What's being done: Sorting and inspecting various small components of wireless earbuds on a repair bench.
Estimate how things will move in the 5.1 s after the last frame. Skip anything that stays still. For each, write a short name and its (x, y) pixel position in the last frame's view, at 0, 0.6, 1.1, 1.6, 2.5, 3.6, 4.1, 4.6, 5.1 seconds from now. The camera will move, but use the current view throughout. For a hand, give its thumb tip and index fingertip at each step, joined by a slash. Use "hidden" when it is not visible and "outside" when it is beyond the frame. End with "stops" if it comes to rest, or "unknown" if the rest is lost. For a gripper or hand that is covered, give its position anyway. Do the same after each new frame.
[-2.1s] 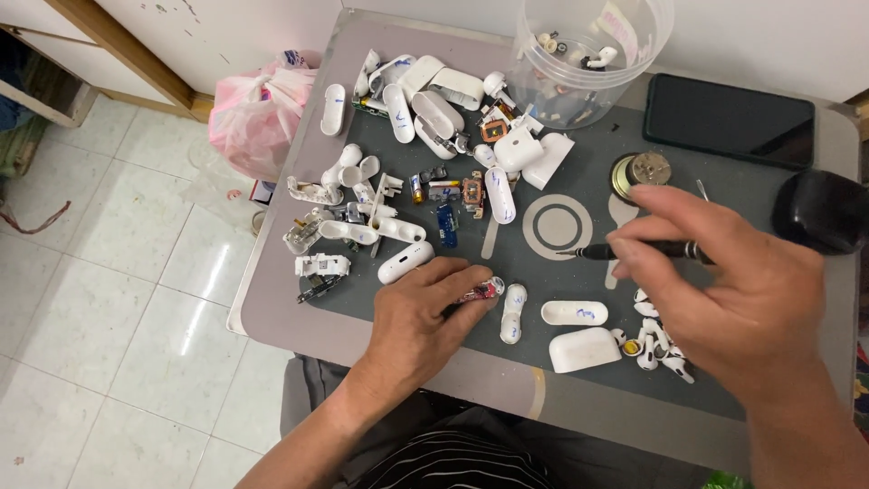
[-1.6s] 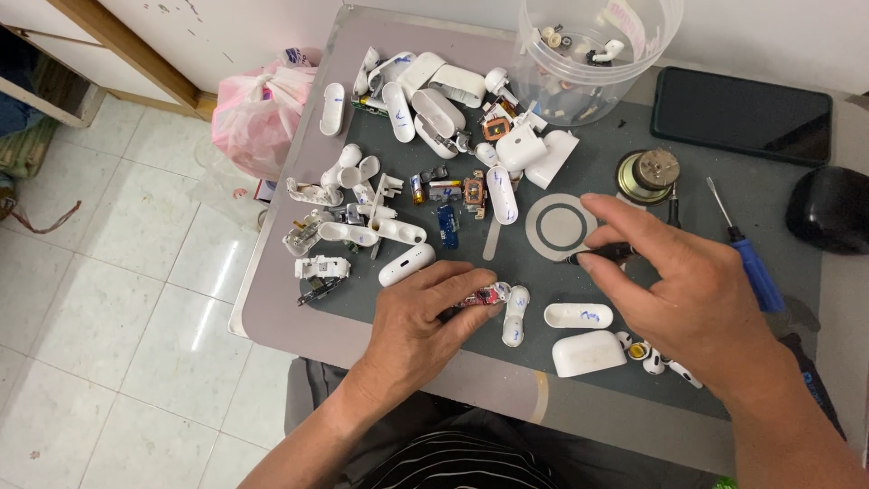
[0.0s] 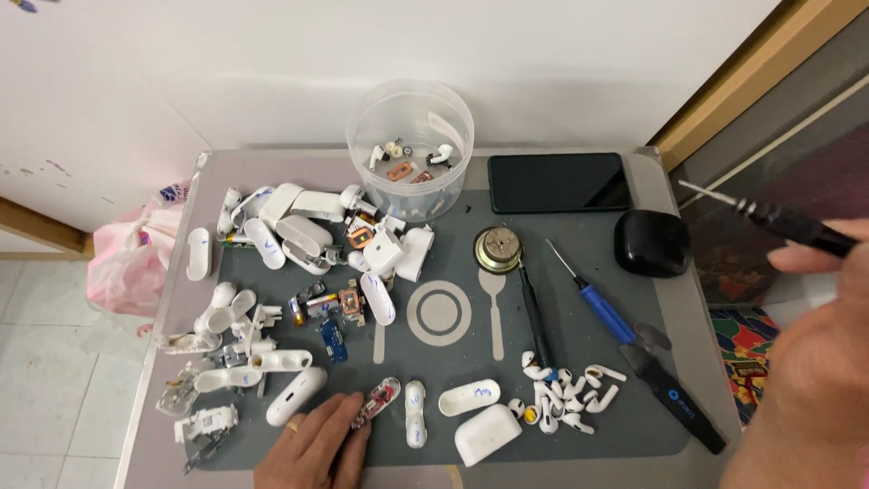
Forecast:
black precision screwdriver: (787, 223) (598, 233) (588, 239) (569, 244) (580, 234) (429, 377) (428, 378) (424, 380) (423, 385)
right hand: (866, 246)/(819, 230) (593, 223)/(618, 192) (579, 232)/(603, 197) (555, 237)/(576, 202) (583, 223)/(608, 182) (417, 378)/(416, 333) (416, 379)/(414, 334) (415, 382)/(414, 336) (415, 387)/(413, 339)

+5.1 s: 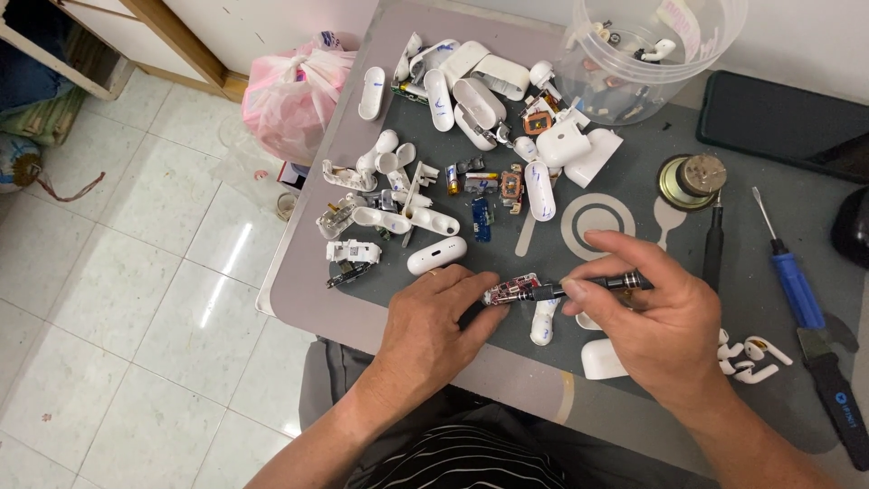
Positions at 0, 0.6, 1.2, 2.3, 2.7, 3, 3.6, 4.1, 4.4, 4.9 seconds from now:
black precision screwdriver: (581, 287) (583, 288) (583, 289) (579, 300) (581, 300) (571, 304) (566, 315) (542, 319) (574, 315) (575, 311)
left hand: (504, 304)/(498, 277) (504, 304)/(497, 278) (503, 304)/(498, 279) (501, 303)/(499, 280) (501, 302)/(498, 280) (502, 301)/(497, 280) (501, 303)/(498, 280) (500, 303)/(496, 279) (499, 308)/(492, 283) (494, 310)/(491, 301)
right hand: (570, 286)/(586, 238) (576, 286)/(591, 242) (576, 288)/(590, 242) (571, 295)/(593, 251) (568, 286)/(594, 247) (557, 290)/(584, 259) (545, 306)/(573, 277) (540, 320)/(556, 298) (566, 313)/(593, 281) (571, 307)/(600, 260)

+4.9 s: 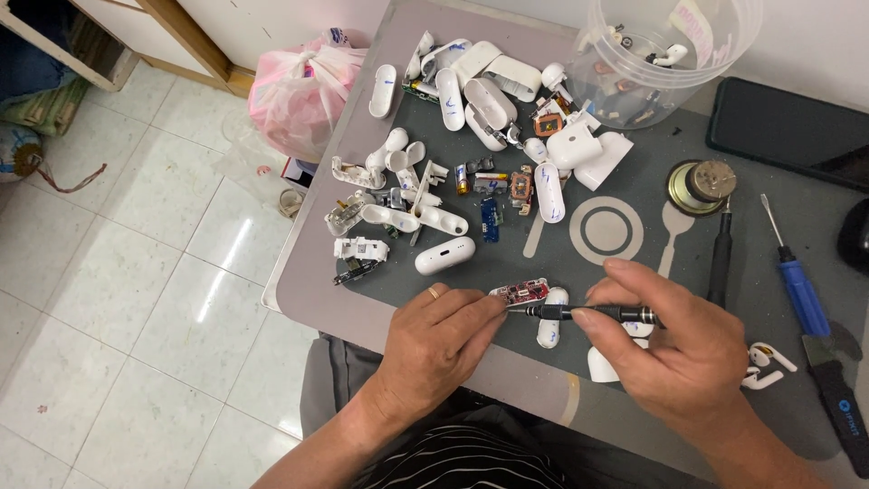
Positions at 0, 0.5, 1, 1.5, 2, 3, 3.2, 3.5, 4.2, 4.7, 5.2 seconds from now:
black precision screwdriver: (587, 312) (593, 305) (594, 305) (584, 296) (588, 296) (556, 320) (548, 319) (534, 316) (518, 316) (510, 314) (502, 312)
case insert with red circuit board: (520, 292) (520, 292) (520, 292) (520, 292) (520, 292) (521, 293) (519, 293) (518, 294) (517, 291) (507, 292) (497, 303)
left hand: (504, 310)/(502, 301) (497, 319)/(499, 306) (495, 320)/(499, 305) (494, 324)/(497, 309) (497, 322)/(498, 307) (511, 305)/(502, 282) (509, 305)/(503, 283) (509, 303)/(502, 284) (508, 301)/(502, 289) (503, 303)/(494, 292) (499, 306)/(497, 283)
right hand: (582, 308)/(614, 262) (595, 299)/(631, 245) (599, 299)/(632, 242) (596, 289)/(606, 231) (597, 291)/(614, 233) (558, 323)/(563, 288) (553, 321)/(552, 290) (546, 320)/(544, 289) (533, 323)/(521, 295) (530, 329)/(492, 292) (508, 320)/(483, 278)

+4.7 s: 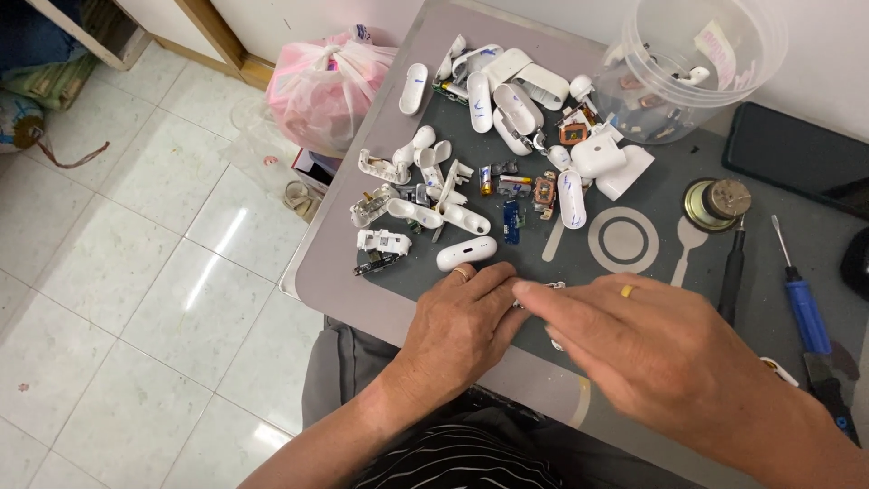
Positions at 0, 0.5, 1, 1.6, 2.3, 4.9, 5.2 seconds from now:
black precision screwdriver: (545, 311) (537, 310) (536, 311) hidden hidden hidden outside
left hand: (527, 303)/(519, 291) (523, 306)/(523, 283) (525, 306)/(521, 285) (525, 306)/(521, 287) (519, 316)/(520, 294) (526, 298)/(532, 263) (530, 306)/(528, 270)
right hand: (561, 328)/(531, 288) (538, 319)/(523, 274) (531, 322)/(516, 274) (540, 316)/(520, 281) (575, 322)/(528, 279) outside outside

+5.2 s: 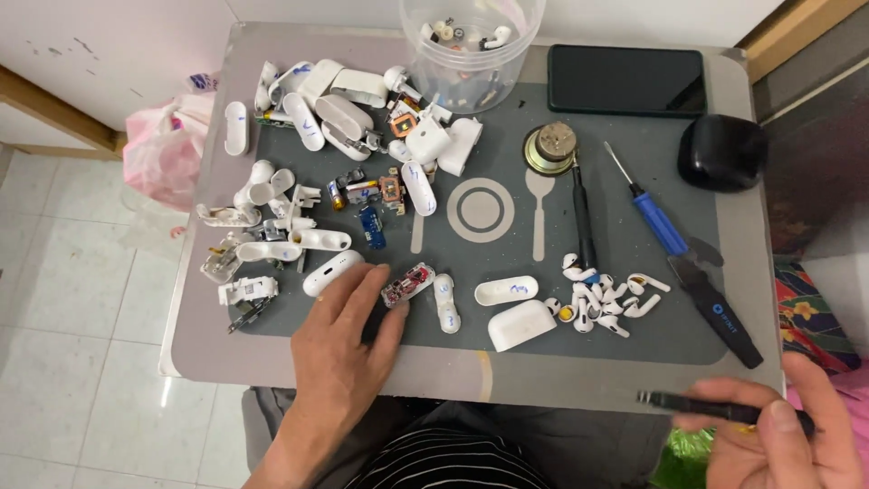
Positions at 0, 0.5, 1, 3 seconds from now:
black precision screwdriver: (720, 409) (696, 407) (546, 384) hidden
white charging case shell: (521, 325) (522, 323) (488, 313) (449, 337)
left hand: (399, 303)/(383, 270) (511, 352)/(513, 320) (481, 326)/(484, 297) (194, 193)/(186, 176)
right hand: (781, 413)/(790, 356) (727, 413)/(761, 371) (565, 416)/(563, 398) (460, 377)/(441, 377)

